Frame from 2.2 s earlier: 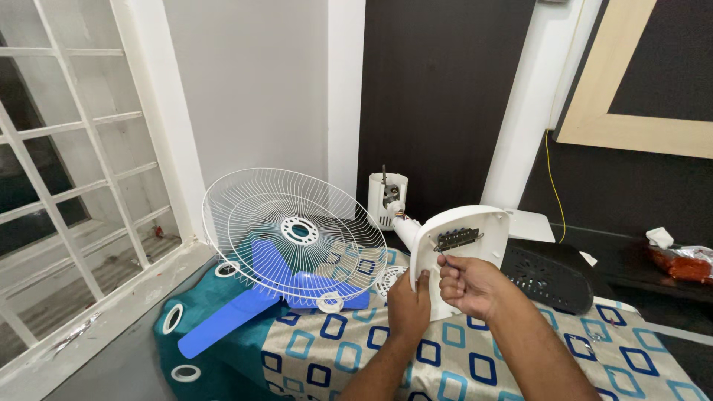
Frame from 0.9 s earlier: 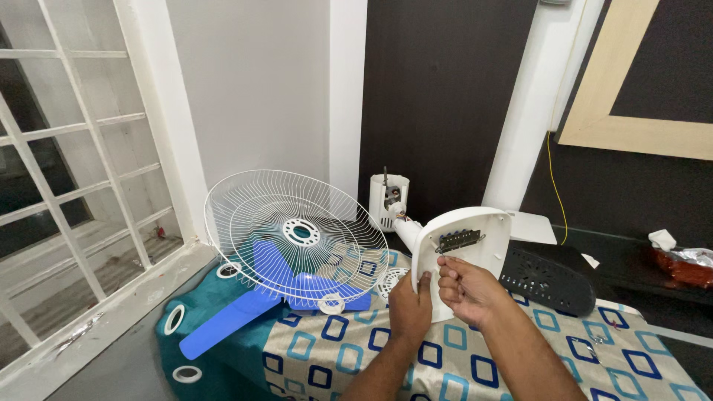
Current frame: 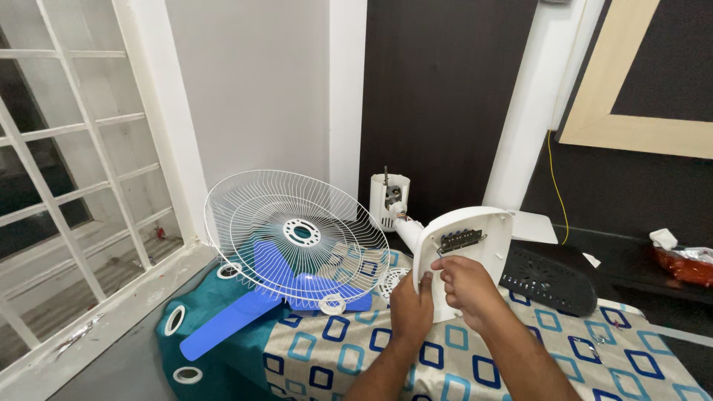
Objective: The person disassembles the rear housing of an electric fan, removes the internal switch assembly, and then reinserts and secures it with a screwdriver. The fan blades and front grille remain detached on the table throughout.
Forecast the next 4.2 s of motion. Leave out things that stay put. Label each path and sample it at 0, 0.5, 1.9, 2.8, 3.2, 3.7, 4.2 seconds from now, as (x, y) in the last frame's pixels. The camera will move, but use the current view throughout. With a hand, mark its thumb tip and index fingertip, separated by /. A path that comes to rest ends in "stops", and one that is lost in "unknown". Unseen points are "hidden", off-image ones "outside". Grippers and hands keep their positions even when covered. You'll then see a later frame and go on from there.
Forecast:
right hand: (447, 265)/(433, 267) (448, 262)/(438, 264) (450, 260)/(438, 267) (447, 262)/(438, 266) (451, 260)/(451, 264) (451, 261)/(443, 267) (451, 266)/(436, 268)

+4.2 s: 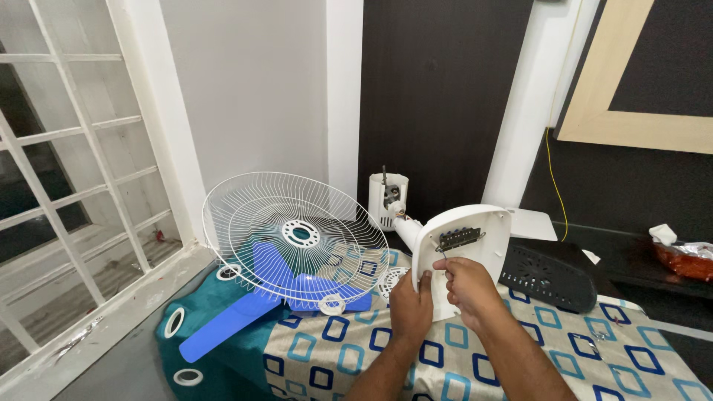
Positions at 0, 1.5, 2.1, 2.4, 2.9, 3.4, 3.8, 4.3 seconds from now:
small blue screwdriver: (444, 256) (441, 253) (442, 260) (440, 258) (443, 254) (455, 255) (458, 250) (461, 250)
right hand: (450, 265)/(435, 267) (448, 263)/(442, 264) (447, 262)/(433, 267) (445, 259)/(437, 264) (449, 263)/(450, 262) (439, 248)/(435, 260) (438, 249)/(441, 256) (438, 251)/(442, 256)

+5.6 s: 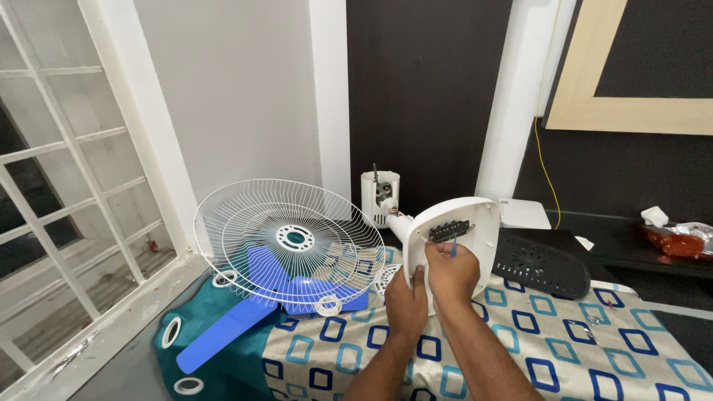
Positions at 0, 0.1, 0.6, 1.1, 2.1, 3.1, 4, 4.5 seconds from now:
small blue screwdriver: (453, 246) (453, 247) (448, 250) (443, 247) (438, 245) (566, 303) (610, 328) (627, 324)
right hand: (428, 244)/(432, 251) (427, 246)/(432, 250) (430, 241)/(425, 253) (429, 246)/(420, 254) (428, 244)/(431, 255) (551, 303)/(561, 301) (596, 331)/(604, 332) (617, 328)/(624, 327)

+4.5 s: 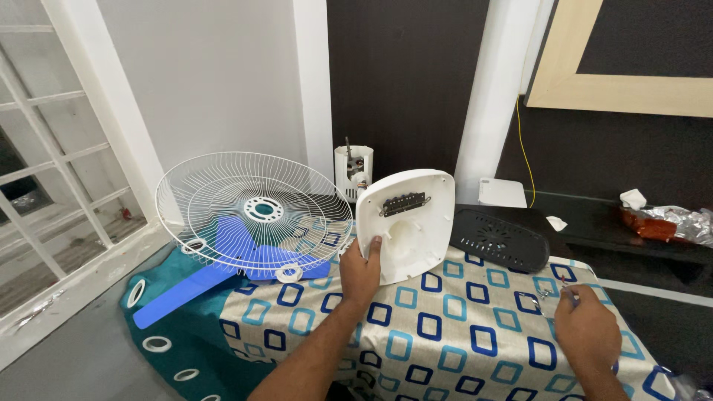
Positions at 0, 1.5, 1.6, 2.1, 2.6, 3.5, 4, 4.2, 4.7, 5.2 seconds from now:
switch assembly with blue buttons: (404, 204) (450, 268) (451, 280) (454, 285) (452, 285) (451, 287) stops
small blue screwdriver: (574, 296) (570, 298) (570, 297) (478, 298) (482, 296) (478, 299) stops
left hand: (378, 238)/(375, 243) (438, 274)/(438, 262) (438, 285)/(440, 272) (434, 285)/(434, 278) (437, 296)/(440, 263) (435, 294)/(441, 274) (439, 299)/(444, 275) (438, 299)/(444, 276) (444, 300)/(451, 275) (441, 304)/(450, 279)
right hand: (563, 300)/(571, 300) (556, 296)/(565, 304) (558, 293)/(564, 299) (449, 300)/(460, 273) (463, 303)/(466, 277) (462, 308)/(465, 277) stops

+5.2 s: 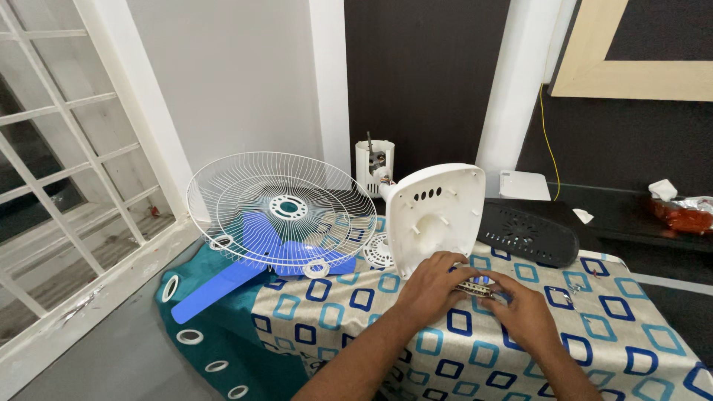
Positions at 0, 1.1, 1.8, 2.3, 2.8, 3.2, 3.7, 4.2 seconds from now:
left hand: (468, 299)/(477, 274) (464, 295)/(466, 264) (452, 283)/(463, 264) (454, 286)/(462, 265) (455, 285)/(463, 265) (456, 287)/(472, 269) (456, 286)/(473, 270) (458, 287)/(480, 274)

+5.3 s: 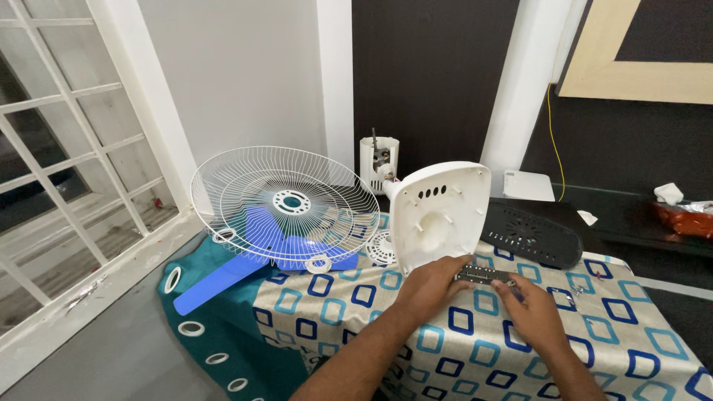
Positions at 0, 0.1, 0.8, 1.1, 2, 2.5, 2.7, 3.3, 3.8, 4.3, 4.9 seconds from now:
left hand: (470, 287)/(471, 258) (472, 284)/(469, 257) (473, 284)/(463, 262) (473, 284)/(463, 264) (472, 288)/(467, 261) (480, 297)/(480, 264) (479, 296)/(480, 263) (467, 290)/(476, 268) (469, 284)/(476, 262) (459, 277)/(467, 265) (454, 274)/(467, 259)
right hand: (497, 284)/(497, 286) (495, 284)/(496, 286) (504, 289)/(508, 274) (502, 288)/(508, 277) (503, 288)/(509, 281) (521, 278)/(522, 266) (521, 280)/(521, 270) (521, 282)/(521, 272) (522, 281)/(520, 272) (520, 283)/(519, 278) (516, 283)/(514, 275)

